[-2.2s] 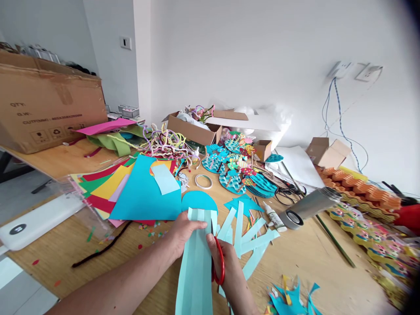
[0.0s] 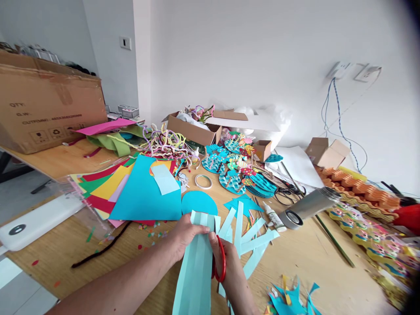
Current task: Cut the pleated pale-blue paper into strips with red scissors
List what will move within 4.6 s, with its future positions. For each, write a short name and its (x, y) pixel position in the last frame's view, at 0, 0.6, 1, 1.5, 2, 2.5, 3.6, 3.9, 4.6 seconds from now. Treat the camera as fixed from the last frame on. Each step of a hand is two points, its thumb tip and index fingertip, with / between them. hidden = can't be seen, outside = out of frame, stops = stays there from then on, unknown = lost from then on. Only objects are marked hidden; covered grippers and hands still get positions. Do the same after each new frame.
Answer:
red-handled scissors: (220, 251) (221, 251) (221, 251) (222, 251) (222, 251) (222, 251) (237, 246) (232, 245) (215, 256)
pleated pale-blue paper: (196, 262) (196, 263) (196, 263) (197, 263) (197, 263) (197, 263) (215, 234) (207, 221) (185, 196)
left hand: (210, 229)/(209, 221) (213, 230)/(209, 221) (213, 230)/(210, 222) (214, 231)/(210, 223) (215, 231)/(211, 223) (215, 232)/(211, 223) (217, 236)/(220, 229) (212, 223)/(212, 220) (188, 196)/(189, 195)
right hand: (208, 231)/(211, 259) (210, 230)/(211, 259) (211, 230)/(212, 256) (211, 230)/(213, 255) (212, 230)/(211, 254) (212, 230)/(213, 257) (224, 230)/(227, 239) (219, 229)/(222, 240) (203, 236)/(202, 259)

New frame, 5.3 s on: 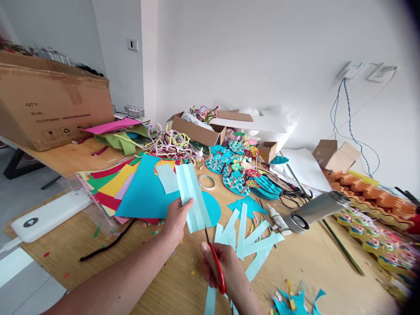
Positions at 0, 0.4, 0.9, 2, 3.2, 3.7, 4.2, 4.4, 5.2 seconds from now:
pleated pale-blue paper: (193, 198) (195, 198) (197, 195) (200, 196) stops
left hand: (195, 198)/(196, 197) (202, 204)/(201, 201) (204, 209)/(203, 206) (207, 212)/(205, 210) (207, 212)/(205, 211) (208, 212)/(205, 211) (210, 220)/(209, 211) stops
right hand: (201, 243)/(206, 267) (202, 241)/(206, 262) (206, 237)/(205, 259) (204, 238)/(205, 260) (203, 238)/(206, 260) (205, 236)/(211, 261) (207, 235)/(207, 257) stops

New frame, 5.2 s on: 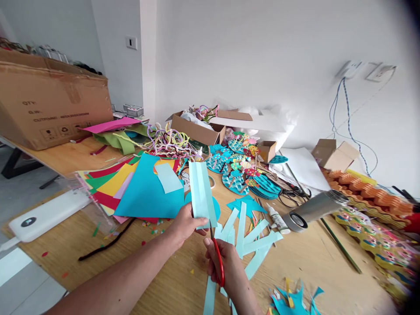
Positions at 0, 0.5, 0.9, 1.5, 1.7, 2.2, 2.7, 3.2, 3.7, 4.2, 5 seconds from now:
pleated pale-blue paper: (201, 195) (203, 197) (204, 198) (205, 200) (205, 200) (206, 202) (206, 203) (202, 203) (204, 205) stops

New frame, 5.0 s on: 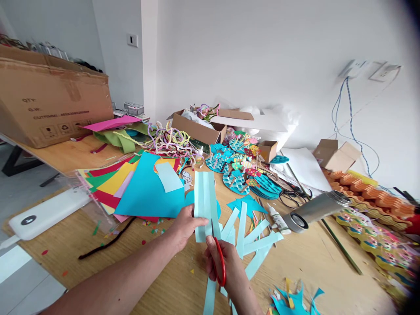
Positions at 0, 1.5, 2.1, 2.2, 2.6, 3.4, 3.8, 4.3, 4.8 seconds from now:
pleated pale-blue paper: (205, 206) (206, 208) (207, 209) (207, 209) (208, 209) (208, 210) (205, 213) (204, 216) (205, 216)
right hand: (207, 234)/(205, 257) (208, 235)/(208, 256) (202, 244)/(207, 263) (200, 246)/(206, 261) (201, 243)/(206, 261) (204, 246)/(210, 257) (205, 251)/(207, 257) (207, 256)/(205, 263) (210, 257)/(204, 257)

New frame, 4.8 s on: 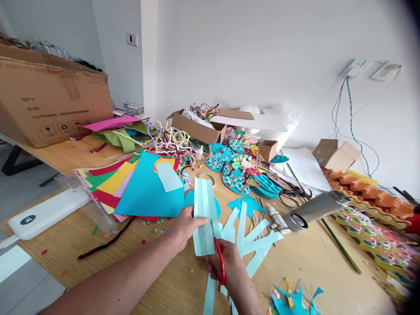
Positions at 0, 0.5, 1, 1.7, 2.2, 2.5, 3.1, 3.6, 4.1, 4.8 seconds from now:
pleated pale-blue paper: (205, 216) (204, 216) (207, 219) (205, 221) (205, 223) (205, 224) (205, 224) (205, 224) (203, 225) (206, 228)
right hand: (210, 257)/(204, 257) (212, 258)/(206, 259) (211, 255)/(207, 257) (210, 255)/(201, 254) (211, 253)/(201, 258) (212, 253)/(202, 260) (209, 251)/(199, 256) (208, 249)/(199, 255) (207, 251)/(199, 254) (206, 247)/(200, 252)

